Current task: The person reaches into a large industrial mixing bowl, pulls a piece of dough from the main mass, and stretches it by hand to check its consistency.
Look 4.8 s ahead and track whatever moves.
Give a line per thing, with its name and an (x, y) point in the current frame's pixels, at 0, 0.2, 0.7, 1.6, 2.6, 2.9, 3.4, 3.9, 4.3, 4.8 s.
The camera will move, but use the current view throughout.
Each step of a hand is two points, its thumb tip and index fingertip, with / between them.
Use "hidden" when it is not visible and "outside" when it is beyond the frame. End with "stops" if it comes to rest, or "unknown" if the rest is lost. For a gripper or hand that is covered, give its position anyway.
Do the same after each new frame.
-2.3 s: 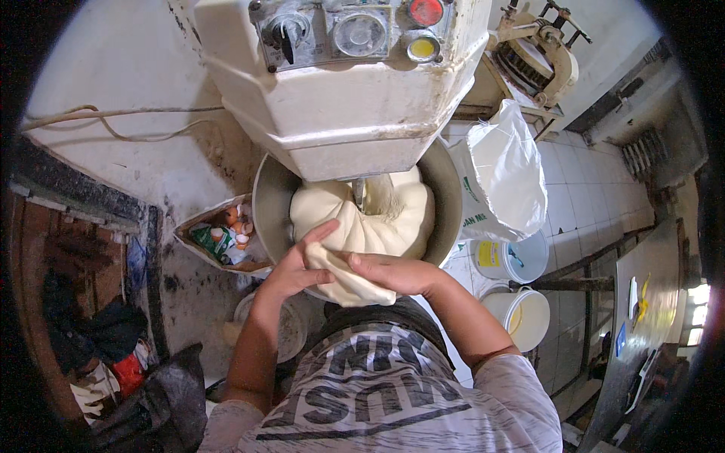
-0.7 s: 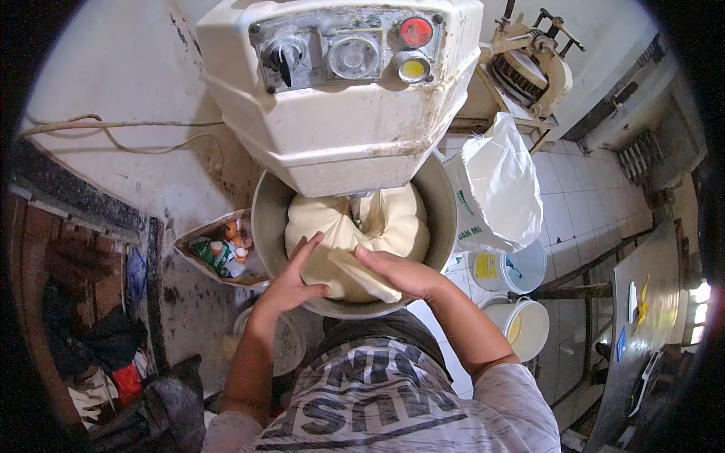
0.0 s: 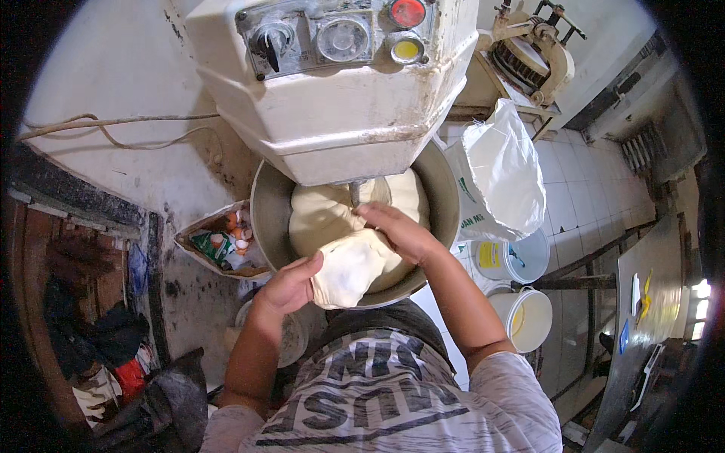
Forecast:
piece of pale dough: (348, 267) (338, 256) (335, 247) (356, 248) (382, 223) (354, 260) (358, 244) (347, 266) (354, 267) (386, 233)
left hand: (322, 252)/(347, 255) (307, 244)/(337, 239) (269, 233)/(316, 224) (302, 249)/(320, 242) (308, 246)/(324, 248) (325, 246)/(351, 250) (312, 245)/(332, 237) (326, 251)/(344, 246) (330, 259)/(350, 258) (281, 273)/(283, 260)
right hand: (363, 207)/(354, 217) (374, 214)/(363, 228) (383, 215)/(360, 215) (399, 219)/(381, 220) (387, 220)/(377, 217) (363, 231)/(348, 231) (400, 202)/(369, 216) (352, 295)/(349, 274) (367, 255)/(362, 250) (381, 239)/(388, 235)

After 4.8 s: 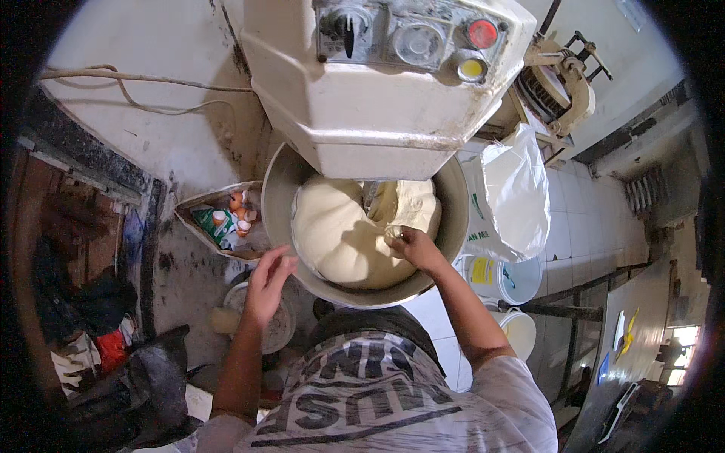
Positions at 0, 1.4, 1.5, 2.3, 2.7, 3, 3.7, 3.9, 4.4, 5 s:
left hand: (286, 262)/(288, 249) (254, 306)/(259, 298) (254, 305)/(258, 298) (251, 314)/(255, 308) (250, 317)/(255, 312) (250, 318)/(255, 313) (250, 317)/(254, 312) (249, 317)/(253, 311) (254, 308)/(258, 303) (252, 314)/(257, 309)
right hand: (387, 242)/(394, 238) (364, 251)/(380, 242) (363, 248)/(377, 240) (383, 240)/(388, 241) (369, 262)/(381, 245) (372, 246)/(375, 246) (349, 256)/(357, 243) (372, 250)/(373, 248) (363, 276)/(375, 247) (396, 258)/(401, 245)

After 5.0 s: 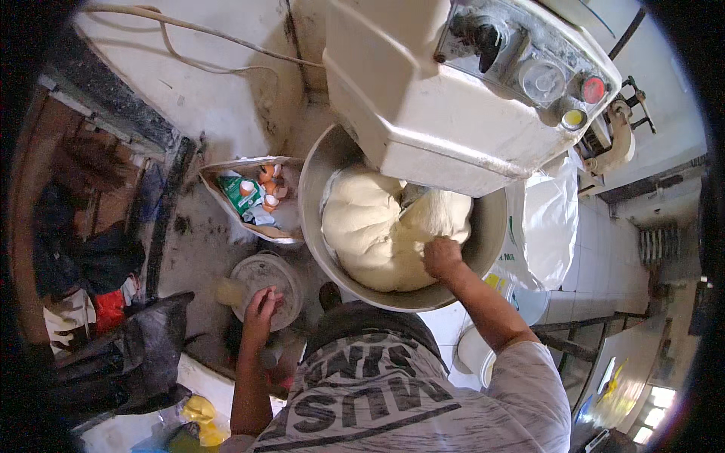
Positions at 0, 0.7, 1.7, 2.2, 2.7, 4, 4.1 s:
left hand: (270, 294)/(275, 288) (284, 292)/(288, 285) (250, 304)/(256, 302) (253, 282)/(260, 278) (280, 305)/(285, 299) (276, 306)/(281, 301) (271, 307)/(276, 302)
right hand: (424, 263)/(430, 250) (440, 255)/(442, 251) (354, 246)/(364, 237) (399, 273)/(407, 263) (362, 249)/(371, 247) (420, 248)/(421, 250) (428, 259)/(429, 258)

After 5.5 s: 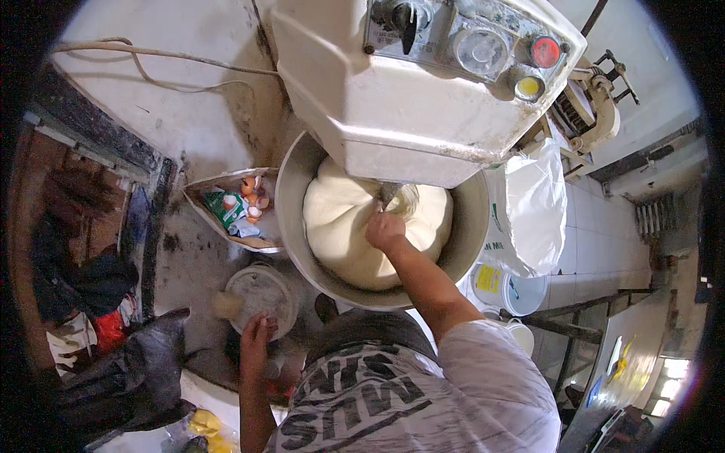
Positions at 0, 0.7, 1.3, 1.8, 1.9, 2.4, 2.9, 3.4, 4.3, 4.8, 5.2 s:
left hand: (263, 322)/(267, 315) (271, 317)/(274, 309) (257, 321)/(263, 314) (268, 311)/(273, 304) (270, 310)/(276, 303) (273, 313)/(276, 308) (256, 316)/(265, 316) (260, 312)/(268, 310) (259, 318)/(268, 315) (266, 322)/(273, 320) (269, 315)/(275, 312)
right hand: (376, 226)/(381, 203) (389, 245)/(389, 229) (357, 250)/(363, 240) (376, 282)/(387, 268) (386, 273)/(392, 263) (437, 251)/(443, 247) (365, 235)/(370, 224) (382, 258)/(386, 240) (403, 259)/(409, 254) (401, 257)/(403, 257) (412, 246)/(416, 245)

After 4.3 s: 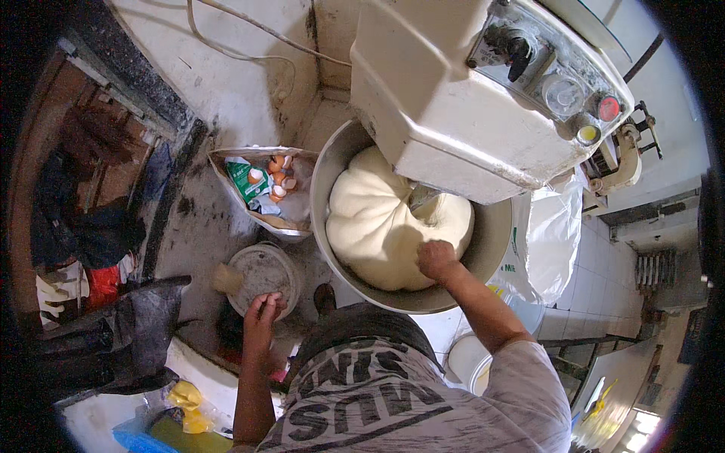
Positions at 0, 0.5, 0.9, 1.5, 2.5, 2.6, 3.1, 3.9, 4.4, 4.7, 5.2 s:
right hand: (419, 264)/(425, 260) (417, 262)/(418, 263) (428, 253)/(432, 253) (362, 248)/(385, 230) (373, 229)/(384, 212) (358, 231)/(374, 212) (376, 258)/(378, 257) (390, 255)/(394, 253) (398, 250)/(399, 242) (388, 247)/(391, 244) (435, 264)/(440, 260)

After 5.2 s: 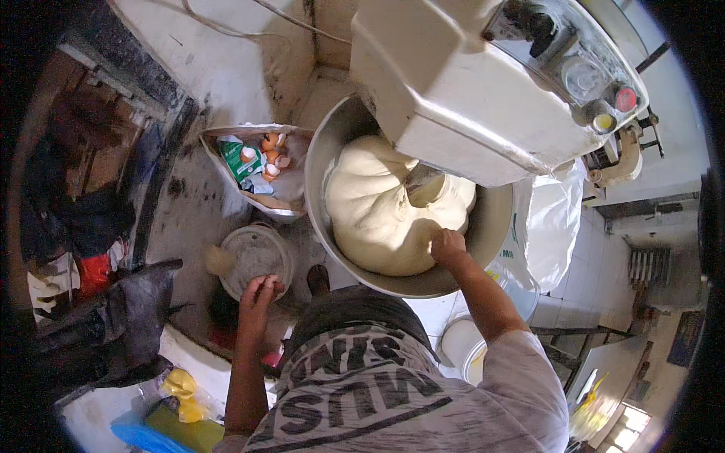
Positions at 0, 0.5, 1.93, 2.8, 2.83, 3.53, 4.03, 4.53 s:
strip of pale dough: hidden hidden hidden hidden hidden hidden (448, 229) (452, 249)
left hand: (270, 279)/(276, 279) (275, 277)/(282, 277) (261, 278)/(268, 277) (265, 277)/(272, 277) (264, 278)/(271, 278) (264, 277)/(272, 275) (281, 260)/(289, 258) (309, 253)/(318, 252)
right hand: (432, 246)/(436, 242) (420, 238)/(422, 237) (410, 258)/(421, 243) (375, 218)/(390, 203) (377, 218)/(393, 202) (434, 232)/(444, 219) (447, 236)/(451, 227) (443, 257)/(445, 241)

